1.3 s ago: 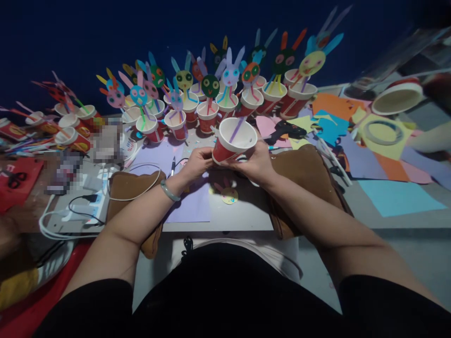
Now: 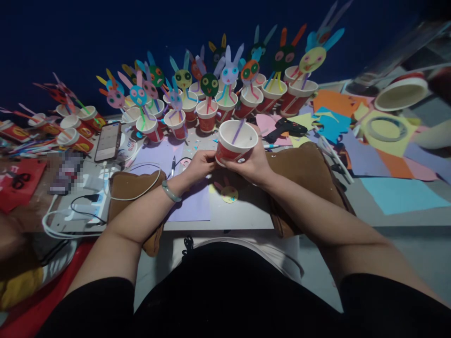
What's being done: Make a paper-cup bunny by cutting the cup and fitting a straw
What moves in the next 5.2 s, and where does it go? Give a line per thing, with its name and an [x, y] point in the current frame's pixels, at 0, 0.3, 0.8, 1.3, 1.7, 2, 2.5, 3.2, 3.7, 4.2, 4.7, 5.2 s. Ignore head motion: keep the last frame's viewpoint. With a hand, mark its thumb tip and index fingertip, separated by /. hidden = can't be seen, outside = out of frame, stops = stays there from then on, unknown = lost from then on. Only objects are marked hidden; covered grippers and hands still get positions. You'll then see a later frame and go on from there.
red paper cup with purple straw: [235, 146] [234, 145] [232, 139] [215, 133] [212, 131] [211, 134] [214, 137] [214, 135] [215, 138] [215, 138] [205, 129] [207, 133]
left hand: [231, 166]/[228, 164] [231, 167]/[228, 164] [225, 162]/[224, 136] [218, 146]/[218, 136] [215, 142]/[215, 133] [219, 149]/[213, 128] [220, 153]/[212, 131] [216, 151]/[212, 125] [216, 146]/[214, 130] [217, 145]/[217, 130] [207, 138]/[206, 125] [209, 140]/[207, 130]
right hand: [217, 163]/[234, 117] [217, 161]/[229, 121] [220, 153]/[228, 130] [241, 132]/[236, 122] [218, 154]/[223, 157] [219, 153]/[224, 159] [216, 156]/[223, 160] [217, 158]/[220, 162] [219, 159]/[219, 165] [219, 158]/[221, 164] [228, 141]/[232, 146] [254, 142]/[253, 142]

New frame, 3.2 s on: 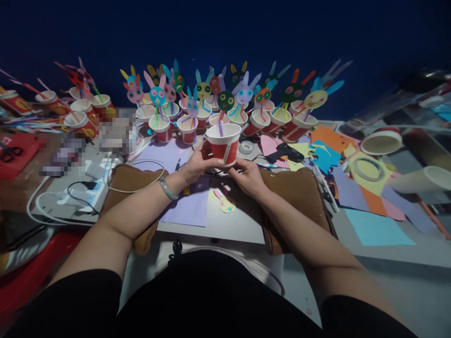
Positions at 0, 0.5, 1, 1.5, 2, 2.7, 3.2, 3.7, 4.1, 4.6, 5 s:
red paper cup with purple straw: [224, 146] [225, 148] [225, 148] [217, 138] [218, 142] stops
left hand: [226, 161]/[224, 136] [227, 156]/[224, 141] [229, 155]/[227, 141] [219, 147]/[217, 135] [220, 149]/[217, 139] stops
right hand: [223, 167]/[224, 172] [224, 169]/[223, 174] [225, 167]/[225, 174] [236, 153]/[238, 159] [257, 158]/[256, 158] [264, 162]/[264, 162] [256, 165]/[256, 163] [256, 165]/[254, 163] [256, 164]/[256, 164] [259, 154]/[257, 154] [256, 164]/[261, 163]

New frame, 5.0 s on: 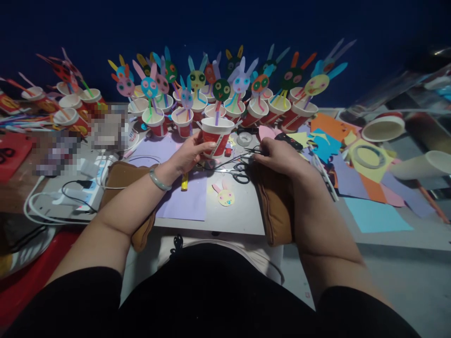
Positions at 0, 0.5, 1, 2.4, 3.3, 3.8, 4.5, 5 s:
red paper cup with purple straw: [216, 136] [217, 138] [220, 141] [223, 144] [223, 144] [222, 144] [223, 145] [215, 138]
left hand: [217, 144]/[216, 135] [219, 145]/[218, 136] [221, 147]/[222, 138] [223, 150]/[221, 142] [223, 151]/[222, 142] [223, 151]/[221, 142] [223, 151]/[222, 142] [220, 144]/[218, 136]
right hand: [254, 156]/[259, 154] [252, 130]/[256, 145] [250, 135]/[249, 146] [251, 133]/[249, 146] [250, 134]/[249, 146] [249, 135]/[248, 147] [250, 133]/[251, 148] [258, 129]/[254, 142]

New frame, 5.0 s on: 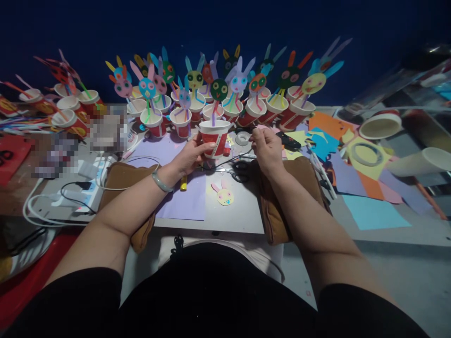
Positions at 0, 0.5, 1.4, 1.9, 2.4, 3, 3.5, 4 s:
left hand: [218, 144]/[216, 136] [214, 140]/[210, 132] [219, 159]/[214, 135] [218, 151]/[212, 126] [217, 154]/[212, 135] [213, 157]/[212, 136] stops
right hand: [256, 128]/[252, 142] [243, 143]/[243, 140] [255, 158]/[254, 157] [254, 158]/[252, 157] [243, 158]/[243, 155] [236, 153]/[236, 154] [233, 157]/[233, 159] [229, 163]/[228, 165]

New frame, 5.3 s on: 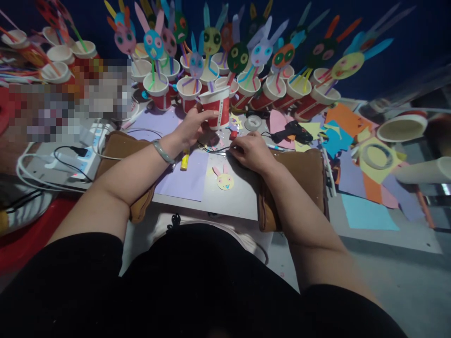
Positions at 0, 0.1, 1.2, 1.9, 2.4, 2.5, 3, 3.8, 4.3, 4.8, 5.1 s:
red paper cup with purple straw: [216, 108] [217, 108] [215, 109] [216, 108] [218, 109] [216, 109] [212, 109] [213, 111] [215, 116] stops
left hand: [220, 112]/[220, 108] [219, 113]/[220, 109] [220, 112]/[218, 105] [221, 114]/[217, 106] [222, 118]/[217, 106] [222, 118]/[217, 106] [217, 120]/[211, 105] [218, 122]/[212, 109] [220, 126]/[215, 112] [222, 125]/[216, 115] [223, 124]/[219, 117]
right hand: [231, 149]/[230, 151] [232, 148]/[230, 150] [232, 148]/[230, 150] [229, 149]/[227, 150] [228, 149]/[225, 151] [227, 150]/[225, 152] [226, 150]/[225, 153] [221, 169]/[221, 168] [217, 170]/[219, 169] [217, 158]/[220, 162] [218, 157]/[219, 162]

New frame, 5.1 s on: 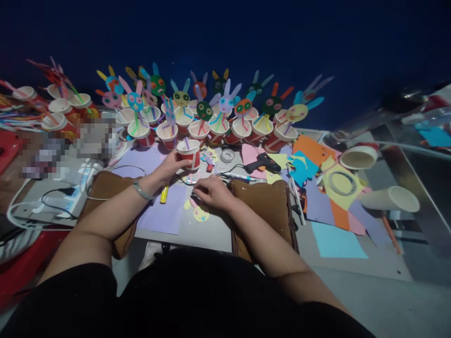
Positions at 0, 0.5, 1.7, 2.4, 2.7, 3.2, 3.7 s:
red paper cup with purple straw: [189, 155] [189, 154] [173, 163] [136, 188] [145, 180] [181, 166] [181, 156]
yellow paper bunny face with pink ears: [201, 214] [201, 214] [224, 159] [218, 177] [204, 184] [196, 195] [199, 196]
left hand: [196, 162]/[194, 154] [197, 160]/[194, 153] [177, 174]/[175, 158] [141, 206]/[142, 176] [150, 195]/[147, 161] [183, 181]/[186, 146] [178, 164]/[191, 142]
right hand: [194, 190]/[195, 194] [195, 186]/[195, 189] [215, 155]/[220, 162] [222, 181]/[221, 178] [209, 189]/[208, 184] [195, 203]/[193, 198] [215, 179]/[218, 178]

